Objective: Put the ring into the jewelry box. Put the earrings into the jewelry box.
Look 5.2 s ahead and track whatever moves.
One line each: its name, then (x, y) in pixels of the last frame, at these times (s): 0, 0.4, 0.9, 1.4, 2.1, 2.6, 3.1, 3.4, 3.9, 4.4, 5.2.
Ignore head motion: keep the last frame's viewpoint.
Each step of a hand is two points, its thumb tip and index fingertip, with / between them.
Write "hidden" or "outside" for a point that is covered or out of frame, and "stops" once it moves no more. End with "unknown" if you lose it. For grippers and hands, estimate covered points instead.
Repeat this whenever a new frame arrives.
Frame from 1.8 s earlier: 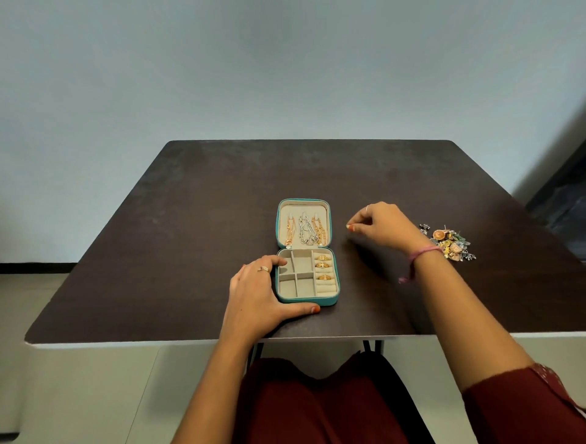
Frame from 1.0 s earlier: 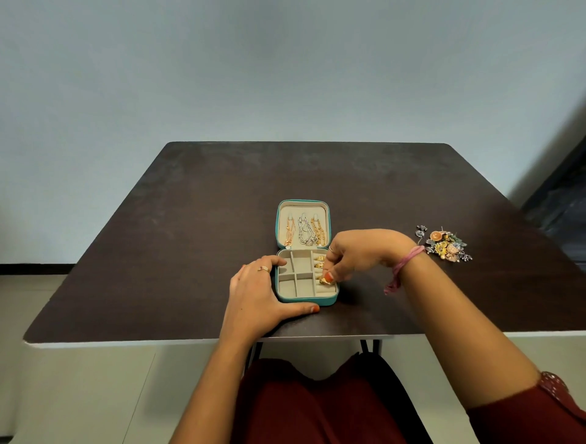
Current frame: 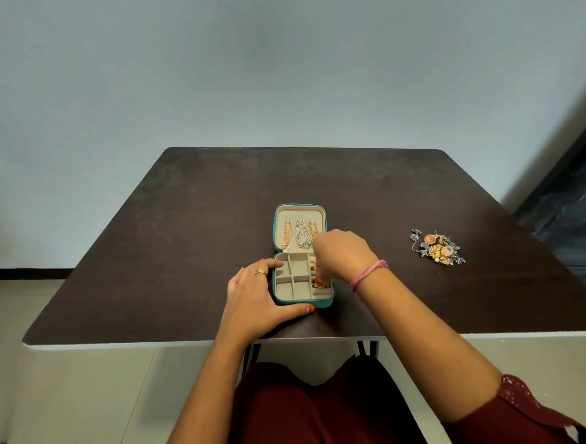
peach drop earring: (446, 252) (446, 252) (446, 252) (446, 252) (446, 252) (446, 252) (446, 252) (446, 252) (446, 252) (453, 248) (464, 242)
left hand: (312, 303)/(282, 259) (312, 303)/(282, 259) (312, 302)/(282, 259) (312, 303)/(281, 258) (311, 303)/(281, 259) (315, 303)/(282, 257) (306, 277)/(285, 255) (300, 224)/(279, 217) (414, 220)/(418, 215) (438, 229)/(443, 228) (453, 220)/(442, 214)
right hand: (323, 265)/(320, 255) (328, 278)/(326, 271) (320, 284)/(318, 278) (323, 284)/(320, 277) (319, 282)/(316, 275) (329, 287)/(328, 271) (332, 272)/(331, 257) (368, 257)/(365, 250) (470, 253)/(464, 247) (446, 264)/(444, 258) (475, 247)/(470, 244)

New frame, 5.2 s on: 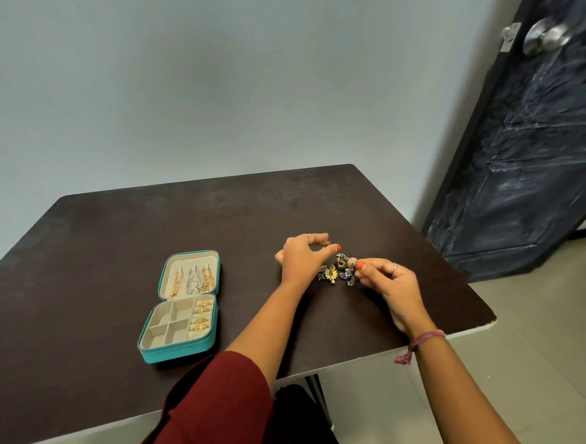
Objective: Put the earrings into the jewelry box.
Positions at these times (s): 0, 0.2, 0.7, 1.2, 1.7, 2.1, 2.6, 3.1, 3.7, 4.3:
peach drop earring: (353, 262) (350, 268) (347, 274) (344, 272) (342, 259) (344, 261) (346, 262) (347, 259) stops
left hand: (338, 241)/(331, 235) (334, 235)/(328, 231) (317, 246)/(322, 239) (339, 272)/(335, 261) (344, 265)/(338, 256) (348, 269)/(346, 264) (342, 269)/(347, 274) (351, 269)/(348, 264) (356, 278)/(353, 272) (358, 273)/(358, 275)
right hand: (360, 266)/(356, 263) (354, 272)/(351, 265) (356, 265)/(342, 264) (357, 264)/(344, 252) (348, 257)/(339, 250) (350, 255)/(340, 253) (350, 259)/(341, 256) (356, 257)/(343, 253) (363, 259)/(349, 255) (364, 256)/(352, 251)

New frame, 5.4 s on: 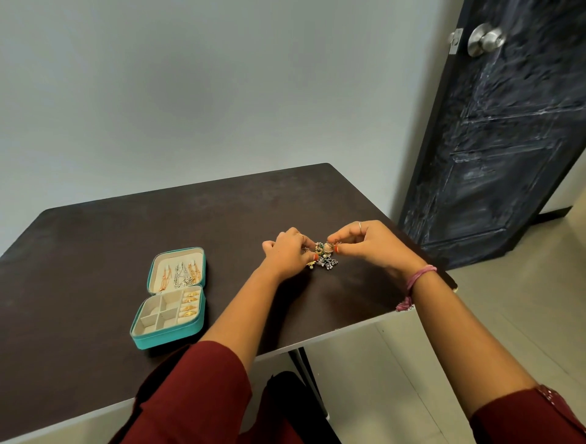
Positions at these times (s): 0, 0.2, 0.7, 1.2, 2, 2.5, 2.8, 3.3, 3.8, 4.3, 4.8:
peach drop earring: hidden (297, 244) (261, 239) (223, 248) (228, 275) stops
peach drop earring: (328, 247) (320, 246) (285, 246) (256, 242) (240, 276) stops
green and gold earring: hidden (310, 260) (310, 260) (310, 260) (310, 260) (310, 260) (310, 260) (310, 260) (311, 259) (302, 253) (306, 243)
green and gold earring: hidden hidden (318, 250) (318, 250) (318, 250) (318, 250) (318, 250) (318, 250) (316, 248) (317, 240) (322, 238)
left hand: (316, 252)/(317, 245) (302, 245)/(310, 233) (268, 238)/(265, 228) (228, 262)/(233, 243) (233, 270)/(235, 268) (227, 265)/(226, 263) (225, 246)/(224, 243) (300, 254)/(300, 253) (298, 255)/(301, 258) (300, 244)/(298, 249) (300, 243)/(304, 240)
right hand: (334, 249)/(328, 241) (327, 246)/(321, 240) (287, 238)/(283, 229) (258, 234)/(250, 225) (244, 269)/(237, 268) (251, 268)/(244, 264) (291, 244)/(284, 240) (324, 242)/(321, 242) (313, 249)/(322, 254) (319, 244)/(318, 235) (323, 238)/(316, 227)

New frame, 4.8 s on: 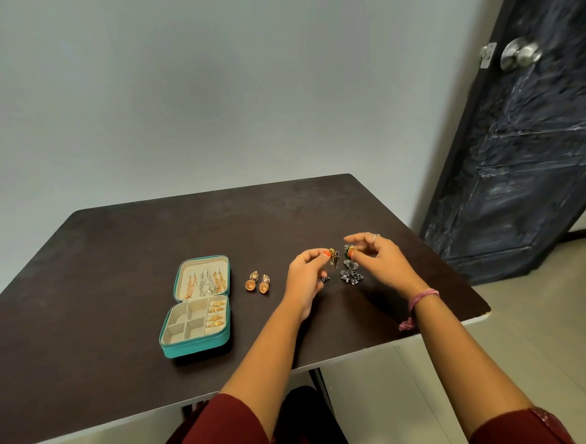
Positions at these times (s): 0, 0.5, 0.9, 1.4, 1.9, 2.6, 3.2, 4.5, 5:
green and gold earring: (350, 252) hidden hidden hidden (348, 257) (341, 262) (340, 261) (342, 265) (346, 268)
left hand: (328, 256)/(332, 254) (326, 263)/(329, 260) (327, 265)/(331, 261) (325, 261)/(324, 253) (334, 265)/(327, 254) (337, 264)/(336, 262) (335, 264)/(337, 262) (337, 265)/(341, 265) (339, 268)/(341, 267)
right hand: (351, 252)/(344, 241) (352, 264)/(340, 258) (334, 269)/(334, 258) (347, 260)/(343, 253) (348, 263)/(346, 242) (337, 272)/(335, 249) (345, 271)/(337, 249) (349, 264)/(342, 264) (352, 260)/(346, 256)

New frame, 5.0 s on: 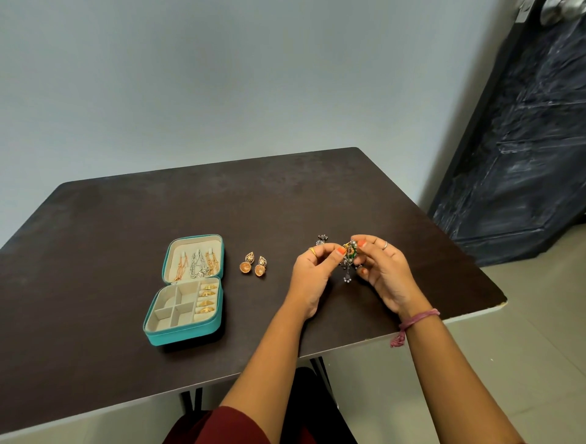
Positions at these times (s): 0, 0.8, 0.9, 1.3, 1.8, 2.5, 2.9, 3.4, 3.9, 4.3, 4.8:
green and gold earring: hidden hidden hidden hidden hidden (287, 267) (254, 283) (256, 298) (254, 306) stops
green and gold earring: (350, 252) (341, 247) (336, 245) (339, 243) (345, 251) (308, 263) (281, 286) (269, 299) stops
left hand: (342, 251)/(345, 251) (337, 246)/(340, 249) (331, 244)/(334, 244) (333, 245)/(336, 243) (341, 255)/(345, 253) (288, 264)/(296, 253) (255, 280)/(260, 271) (253, 292)/(255, 291) (258, 298)/(257, 294) (292, 265)/(294, 263) (332, 269)/(331, 264)
right hand: (357, 244)/(350, 240) (362, 241)/(358, 230) (357, 242)/(355, 230) (357, 239)/(351, 235) (345, 254)/(340, 245) (309, 260)/(304, 250) (282, 283)/(278, 275) (269, 294)/(266, 295) (266, 295)/(267, 289) (342, 255)/(337, 251) (339, 241)/(337, 241)

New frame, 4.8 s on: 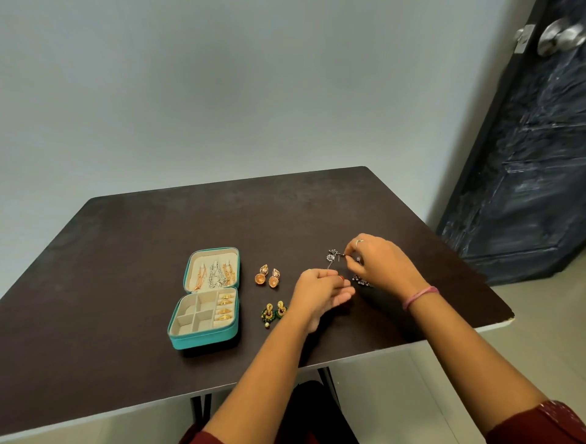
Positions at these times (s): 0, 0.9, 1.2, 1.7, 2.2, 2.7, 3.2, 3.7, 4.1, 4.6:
silver bell earring: (336, 267) (335, 256) (330, 260) (322, 266) (326, 256) (309, 254) (289, 253) (296, 266) (299, 272) (300, 270)
silver bell earring: (364, 262) (364, 262) (362, 261) (365, 245) (348, 252) (334, 256) (315, 254) (312, 263) (309, 270) (312, 269)
left hand: (343, 282)/(342, 276) (333, 250)/(333, 246) (330, 251)/(333, 249) (323, 251)/(325, 249) (323, 254)/(328, 245) (306, 256)/(312, 243) (286, 251)/(291, 249) (291, 264)/(296, 263) (291, 264)/(290, 264) (290, 247)/(294, 248)
right hand: (349, 255)/(347, 255) (383, 254)/(377, 252) (360, 258)/(359, 254) (362, 240)/(364, 241) (344, 255)/(346, 247) (332, 252)/(324, 241) (311, 245)/(308, 247) (308, 252)/(304, 254) (307, 259)/(303, 259) (316, 252)/(312, 253)

